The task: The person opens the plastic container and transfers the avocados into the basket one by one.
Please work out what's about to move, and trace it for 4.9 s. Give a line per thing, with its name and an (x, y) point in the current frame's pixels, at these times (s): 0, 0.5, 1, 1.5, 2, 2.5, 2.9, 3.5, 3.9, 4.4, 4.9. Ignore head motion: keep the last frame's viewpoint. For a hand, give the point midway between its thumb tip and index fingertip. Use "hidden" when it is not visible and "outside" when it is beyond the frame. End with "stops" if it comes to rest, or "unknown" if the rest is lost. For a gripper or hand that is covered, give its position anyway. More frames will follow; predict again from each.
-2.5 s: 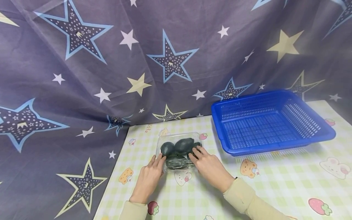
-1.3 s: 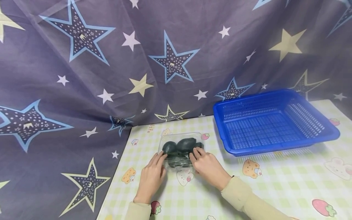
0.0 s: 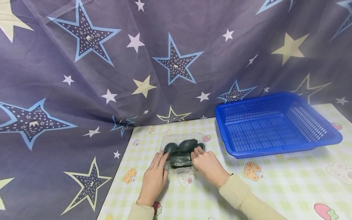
clear plastic clamshell container: (183, 150) (182, 150) (183, 151) (182, 151) (182, 153) (183, 152) (182, 151) (181, 149) (181, 146) (182, 144) (182, 142)
left hand: (162, 159) (161, 159) (162, 159) (160, 157) (158, 156) (155, 148) (153, 141) (150, 130) (151, 123) (151, 123) (156, 129)
right hand: (193, 159) (192, 159) (192, 157) (192, 154) (192, 149) (193, 142) (193, 134) (192, 123) (196, 119) (197, 122) (196, 126)

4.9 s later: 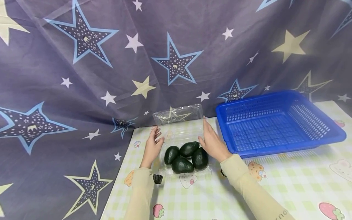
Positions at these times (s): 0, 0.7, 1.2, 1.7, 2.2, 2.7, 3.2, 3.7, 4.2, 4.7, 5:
left hand: (157, 130) (163, 143) (160, 145) (159, 150) stops
right hand: (197, 127) (193, 141) (191, 144) (187, 152) (190, 159) (192, 161) (190, 162) (190, 163) (191, 161) (189, 155) (193, 152)

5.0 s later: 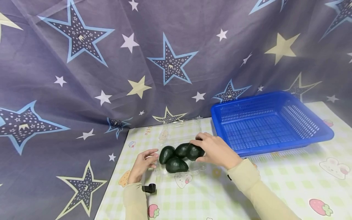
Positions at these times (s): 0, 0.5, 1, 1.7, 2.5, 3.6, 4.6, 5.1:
dark green avocado: (195, 152) (204, 146) (214, 142) (225, 137) (236, 137) (237, 140) (237, 142) (239, 142)
right hand: (188, 151) (197, 146) (207, 142) (217, 137) (227, 137) (229, 139) (230, 135) (217, 132)

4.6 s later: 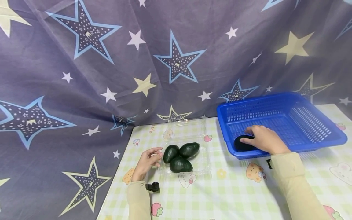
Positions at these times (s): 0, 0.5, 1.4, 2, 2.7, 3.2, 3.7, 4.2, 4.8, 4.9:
dark green avocado: (189, 150) (189, 150) (189, 150) (189, 150) (187, 151) (187, 151) (191, 145) (196, 138) (209, 131) (212, 130)
right hand: (236, 136) (223, 132) (200, 140) (188, 144) (181, 150) (181, 151) (184, 145) (191, 138) (204, 131) (207, 130)

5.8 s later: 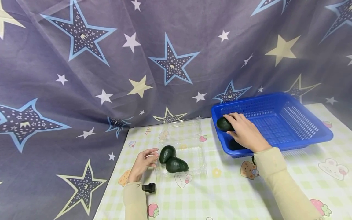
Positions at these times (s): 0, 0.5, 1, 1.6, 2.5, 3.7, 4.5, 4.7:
dark green avocado: (225, 124) (229, 126) (229, 130) (230, 134) (233, 133) stops
right hand: (220, 123) (223, 126) (223, 129) (223, 131) (208, 129) (175, 153) (169, 164) (168, 162)

